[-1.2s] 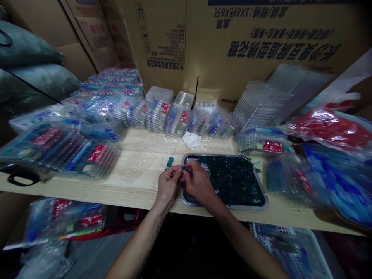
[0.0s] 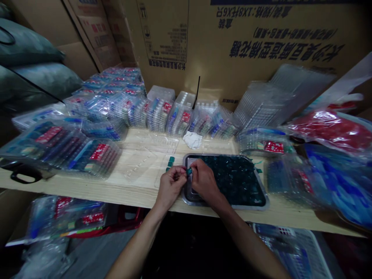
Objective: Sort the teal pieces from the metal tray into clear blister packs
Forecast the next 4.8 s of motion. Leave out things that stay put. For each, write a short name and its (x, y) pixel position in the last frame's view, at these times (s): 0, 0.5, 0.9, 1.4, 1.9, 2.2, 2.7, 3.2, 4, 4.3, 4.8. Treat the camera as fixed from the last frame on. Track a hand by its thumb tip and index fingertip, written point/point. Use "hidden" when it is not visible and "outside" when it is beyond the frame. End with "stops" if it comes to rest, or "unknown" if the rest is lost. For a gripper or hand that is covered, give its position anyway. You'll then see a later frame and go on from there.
small teal piece: (189, 171) (167, 170) stops
small teal piece: hidden hidden hidden hidden (187, 172) (192, 166) (166, 177) stops
small teal piece: hidden hidden hidden hidden hidden hidden (219, 156) (206, 164) (206, 162) (190, 167) (165, 175)
left hand: (189, 174)/(186, 175) (159, 168)/(158, 166) (168, 179)/(173, 177) (166, 178)/(173, 176) (187, 171)/(188, 169) (192, 167)/(192, 161) (199, 169)/(202, 165) (202, 168)/(203, 163) (206, 165)/(204, 159) (188, 170)/(188, 163) (166, 177)/(166, 175)
right hand: (194, 169)/(191, 170) (201, 168)/(196, 166) (208, 172)/(203, 172) (201, 178)/(200, 173) (191, 174)/(190, 173) (196, 168)/(195, 170) (221, 155)/(222, 156) (209, 165)/(209, 166) (208, 167)/(208, 169) (194, 178)/(189, 172) (212, 179)/(209, 177)

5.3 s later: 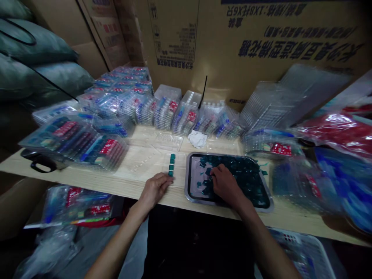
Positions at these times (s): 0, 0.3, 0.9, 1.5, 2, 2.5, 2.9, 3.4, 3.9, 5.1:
clear blister pack: (166, 169) (166, 169) (166, 169) (129, 167) (137, 165) stops
clear blister pack: (142, 161) (142, 161) (142, 161) (152, 166) (163, 171) (165, 173) stops
small teal piece: (155, 163) (148, 159) (136, 153) stops
small teal piece: hidden hidden hidden hidden hidden (207, 162) (204, 162) (201, 166) (199, 169) (168, 158)
left hand: (172, 182)/(175, 182) (171, 184)/(174, 182) (146, 170)/(142, 157) (113, 157)/(112, 150) (160, 172)/(158, 161) (197, 163)/(199, 162) (205, 163)/(202, 159) (203, 168)/(200, 165) (199, 173)/(198, 168) (166, 160)/(170, 159)
right hand: (215, 176)/(211, 175) (215, 177)/(211, 176) (178, 198)/(173, 189) (157, 179)/(148, 166) (216, 176)/(211, 172) (210, 163)/(204, 156) (208, 167)/(204, 159) (203, 167)/(202, 169) (204, 171)/(202, 171) (207, 161)/(201, 159)

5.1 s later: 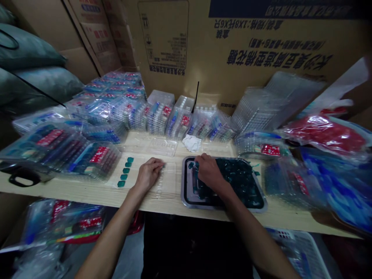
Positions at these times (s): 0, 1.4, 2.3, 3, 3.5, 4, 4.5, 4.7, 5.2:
small teal piece: hidden (192, 155) (186, 171) (187, 179) (161, 170) (169, 174) (169, 172) (169, 171) (169, 167)
left hand: (161, 166)/(165, 165) (159, 170)/(164, 166) (185, 174)/(186, 168) (188, 181)/(191, 174) (160, 172)/(162, 169) (167, 177)/(175, 174) (161, 185)/(171, 175) (163, 176)/(171, 168) (199, 167)/(195, 164)
right hand: (202, 165)/(196, 163) (193, 159)/(190, 156) (189, 174)/(187, 176) (193, 179)/(189, 178) (204, 169)/(197, 163) (203, 170)/(199, 168) (204, 174)/(199, 170) (205, 168)/(200, 168) (198, 168)/(195, 164)

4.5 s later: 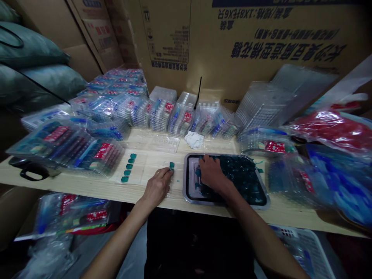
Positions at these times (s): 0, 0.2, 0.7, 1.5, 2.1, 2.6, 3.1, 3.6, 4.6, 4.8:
small teal piece: hidden hidden (199, 162) (192, 168) (169, 169) (170, 170) hidden hidden (167, 167) (167, 167)
left hand: (163, 181)/(173, 172) (165, 173)/(173, 164) (200, 163)/(197, 160) (195, 166)/(192, 166) (167, 170)/(172, 170) (169, 170)/(171, 169) (166, 167)/(170, 164) (168, 169)/(171, 168) (163, 174)/(170, 167) (181, 172)/(186, 165)
right hand: (205, 171)/(201, 167) (207, 165)/(202, 165) (200, 164)/(197, 160) (194, 171)/(196, 175) (206, 166)/(201, 166) (204, 169)/(199, 168) (186, 183)/(181, 179) (181, 189)/(175, 185) (198, 178)/(195, 172) (203, 175)/(202, 171)

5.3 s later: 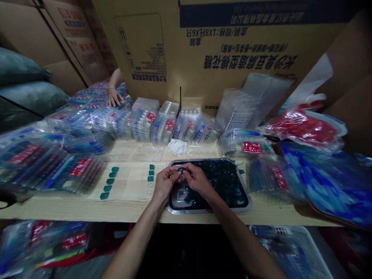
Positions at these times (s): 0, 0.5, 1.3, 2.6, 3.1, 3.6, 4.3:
small teal piece: (181, 170) (180, 169) (178, 175) (144, 183) (153, 185) (155, 186) (151, 186)
left hand: (183, 172)/(179, 170) (183, 171)/(177, 164) (179, 176)/(175, 166) (145, 184)/(142, 180) (151, 186)/(150, 180) (156, 187)/(154, 182) (153, 190)/(155, 187)
right hand: (183, 173)/(179, 170) (184, 172)/(179, 168) (183, 177)/(179, 171) (187, 176)/(183, 174) (169, 191)/(159, 184) (165, 193)/(151, 190) (193, 178)/(188, 175)

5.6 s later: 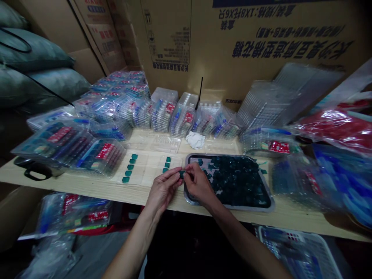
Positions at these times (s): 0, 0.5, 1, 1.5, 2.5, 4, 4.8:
clear blister pack: (162, 170) (162, 170) (162, 170) (162, 170) (162, 174) (222, 153) (222, 153)
clear blister pack: (166, 143) (166, 143) (166, 143) (166, 143) (166, 143) (172, 154) (192, 174)
small teal piece: (169, 160) (169, 160) (169, 160) (169, 160) (167, 161) (225, 146) (225, 146)
small teal piece: (167, 165) (167, 165) (167, 165) (167, 165) (166, 167) (224, 151) (224, 151)
small teal piece: (165, 170) (165, 170) (165, 170) (165, 170) (166, 172) hidden (223, 151)
small teal piece: hidden hidden (163, 177) (163, 177) (164, 179) hidden (223, 156)
small teal piece: (181, 174) (171, 171) (162, 182) (162, 184) (163, 185) hidden hidden
left hand: (181, 175)/(180, 168) (171, 174)/(167, 167) (161, 182)/(164, 182) (157, 189)/(165, 186) (151, 169)/(156, 168) (169, 164)/(175, 165) (194, 166)/(191, 167)
right hand: (185, 174)/(183, 169) (176, 181)/(169, 173) (177, 198)/(172, 198) (177, 198)/(172, 197) (171, 196)/(166, 195) (234, 178)/(225, 176) (195, 167)/(192, 149)

